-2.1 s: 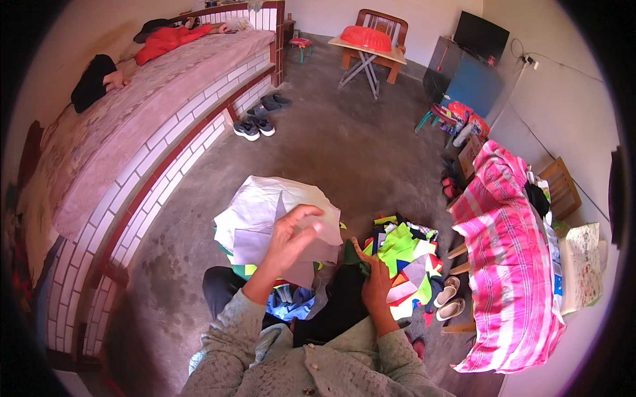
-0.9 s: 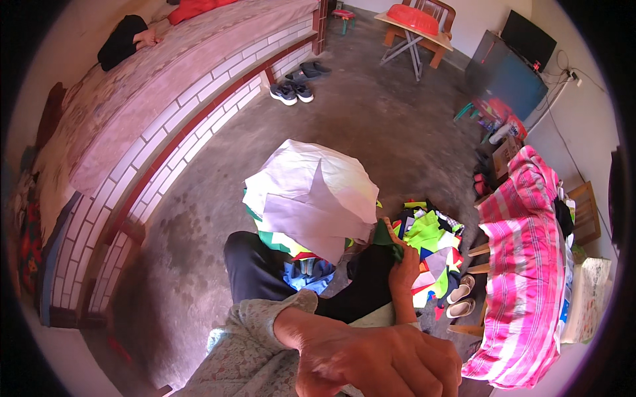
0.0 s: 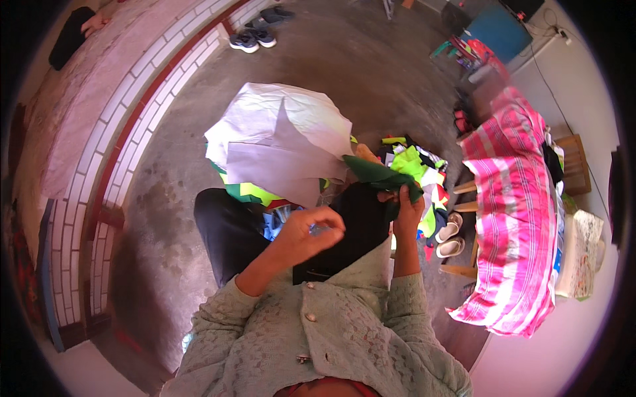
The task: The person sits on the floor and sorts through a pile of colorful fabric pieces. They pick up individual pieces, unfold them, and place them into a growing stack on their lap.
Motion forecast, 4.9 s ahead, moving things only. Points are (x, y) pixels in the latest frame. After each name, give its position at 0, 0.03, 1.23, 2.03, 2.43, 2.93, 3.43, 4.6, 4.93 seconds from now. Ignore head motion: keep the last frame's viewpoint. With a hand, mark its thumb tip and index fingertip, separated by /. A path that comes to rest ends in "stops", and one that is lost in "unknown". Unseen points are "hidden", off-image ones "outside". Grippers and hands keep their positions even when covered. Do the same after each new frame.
dark green fabric piece: (383, 176) (382, 177) (368, 224) (358, 208) (365, 216) (363, 214) (365, 199) (379, 133) (392, 121)
orange floral fabric piece: (368, 155) (368, 156) (363, 252) (355, 243) (359, 242) (358, 240) (361, 235) (363, 229) (361, 229)
left hand: (339, 236)/(343, 232) (334, 230)/(337, 227) (344, 212)/(345, 202) (327, 181)/(341, 174) (337, 197)/(353, 190) (342, 206)/(358, 197) (335, 186)/(347, 177) (365, 119)/(400, 103) (371, 99)/(403, 79)
right hand: (403, 188)/(402, 181) (406, 187)/(404, 179) (393, 227)/(386, 217) (390, 231)/(386, 227) (396, 228)/(397, 211) (395, 224)/(395, 212) (411, 226)/(404, 222) (382, 228)/(386, 226) (382, 230)/(386, 227)

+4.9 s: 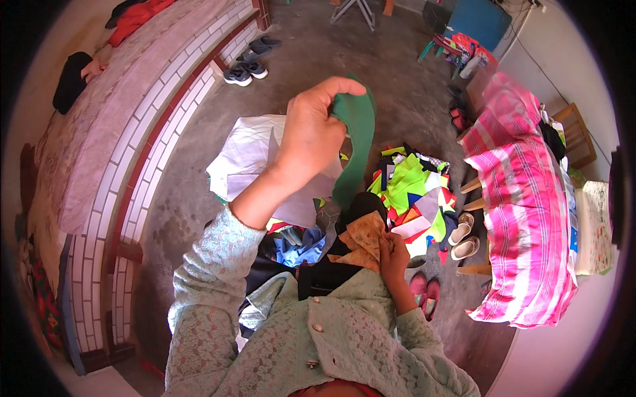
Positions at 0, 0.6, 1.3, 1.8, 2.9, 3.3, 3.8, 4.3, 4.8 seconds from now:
dark green fabric piece: (356, 134) (261, 169) (260, 178) (280, 175) (263, 172) stops
orange floral fabric piece: (363, 241) (364, 242) (365, 242) (364, 241) (351, 237) (343, 236) (329, 236) (326, 232) (322, 230)
left hand: (334, 118)/(359, 93) (212, 171)/(213, 148) (212, 199)/(212, 178) (239, 188)/(229, 171) (352, 245)/(354, 216) (337, 232)/(344, 221) (326, 223)/(332, 216) (310, 219)/(318, 214) (307, 215)/(310, 211)
right hand: (383, 240)/(387, 236) (383, 240)/(386, 235) (385, 239)/(389, 235) (384, 239)/(388, 235) (374, 218)/(361, 210) (366, 227)/(357, 214) (337, 249)/(340, 224) (338, 248)/(348, 223) (331, 250)/(337, 238)

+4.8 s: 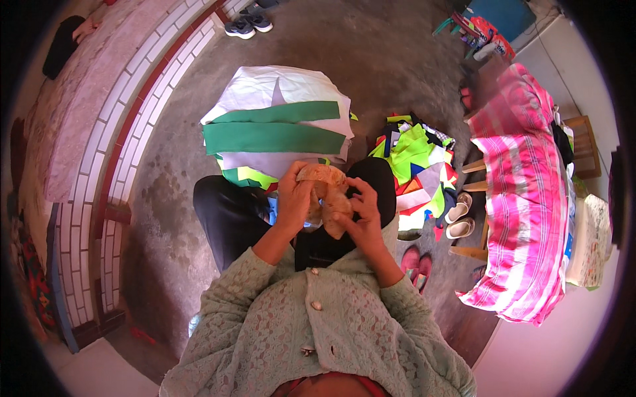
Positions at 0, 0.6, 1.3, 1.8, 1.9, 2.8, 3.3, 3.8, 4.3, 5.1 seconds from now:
orange floral fabric piece: (326, 195) (358, 184) (255, 130) (267, 142) (268, 141) (271, 141) (268, 143) (247, 137) (263, 139) (274, 150)
left hand: (310, 177)/(314, 173) (290, 193)/(291, 183) (219, 153)/(222, 149) (236, 165)/(235, 160) (235, 166)/(234, 161) (226, 175)/(229, 168) (217, 174)/(220, 166) (314, 131)/(317, 111) (313, 136)/(317, 116) (311, 137)/(312, 118)
right hand: (333, 217)/(341, 204) (418, 164)/(414, 164) (337, 130)/(331, 123) (349, 143)/(343, 138) (349, 143)/(344, 139) (371, 130)/(370, 127) (329, 153)/(335, 138) (325, 153)/(330, 135) (354, 135)/(356, 128) (402, 216)/(408, 220)

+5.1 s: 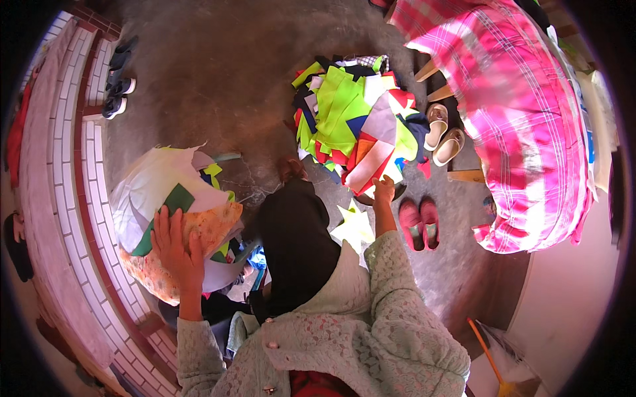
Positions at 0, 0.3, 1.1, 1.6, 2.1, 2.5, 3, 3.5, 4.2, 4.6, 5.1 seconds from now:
neon green fabric piece: hidden hidden hidden hidden hidden (364, 90) (390, 83) (304, 121) (242, 207) (240, 216) (242, 207)
left hand: (193, 233)/(179, 212) (193, 235)/(178, 215) (194, 239)/(179, 221) (197, 244)/(181, 230) (199, 243)/(183, 227) (197, 238)/(183, 217) (196, 233)/(182, 212) (199, 229)/(184, 209) (209, 243)/(191, 231) (230, 237)/(212, 221) (147, 254)/(132, 254)
right hand: (373, 179)/(383, 175) (365, 173)/(379, 172) (340, 143)/(352, 130) (331, 117)/(357, 105) (357, 119)/(362, 118) (376, 105)/(377, 105) (402, 74)/(397, 75) (328, 115)/(305, 109) (245, 187)/(237, 175) (234, 199)/(228, 185) (243, 188)/(237, 173)

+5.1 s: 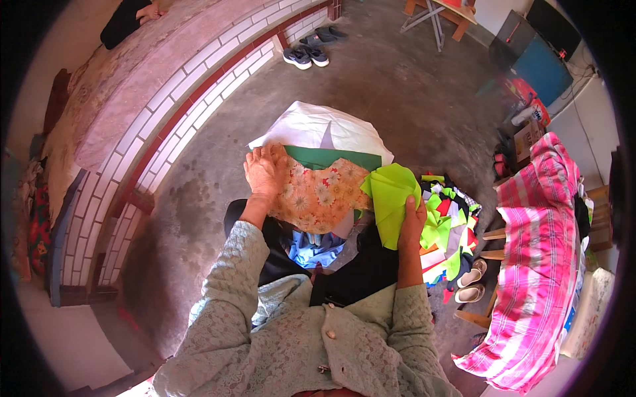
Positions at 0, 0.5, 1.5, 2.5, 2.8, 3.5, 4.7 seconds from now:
neon green fabric piece: hidden hidden (400, 190) (306, 152) (284, 144) (286, 138) (289, 146)
neon green fabric piece: (392, 205) (393, 207) (389, 224) (393, 212) (393, 212) (393, 211) (376, 221)
left hand: (281, 159)/(272, 145) (277, 139)/(271, 135) (380, 202)/(382, 194) (280, 130)/(292, 125) (262, 129)/(262, 124) (274, 140)/(257, 122) (354, 147)/(359, 140)
right hand: (411, 196)/(408, 187) (414, 197)/(411, 188) (390, 203)/(399, 190) (407, 197)/(406, 189) (405, 198)/(405, 189) (403, 198)/(403, 190) (380, 208)/(386, 199)

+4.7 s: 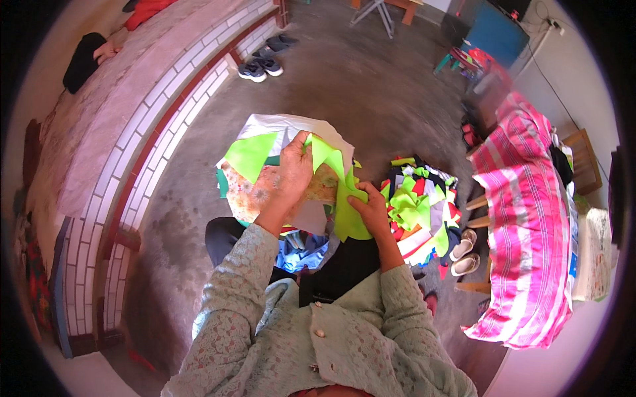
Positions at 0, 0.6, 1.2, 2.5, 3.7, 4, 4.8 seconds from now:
neon green fabric piece: (326, 156) (270, 108) (260, 137) stops
neon green fabric piece: hidden hidden hidden (349, 193) (307, 136) stops
neon green fabric piece: (350, 213) (352, 210) (347, 210) (359, 217) (359, 204) (359, 203) (339, 203)
left hand: (312, 146)/(316, 139) (253, 108)/(254, 105) (249, 140)/(238, 127) (352, 206)/(348, 190) (285, 132)/(280, 124) (286, 146)/(274, 138) (346, 211)/(351, 209)
right hand: (350, 200)/(354, 190) (354, 198)/(357, 190) (354, 197)/(356, 190) (364, 199)/(363, 177) (365, 199)/(365, 183) (366, 199)/(365, 183) (344, 227)/(349, 205)

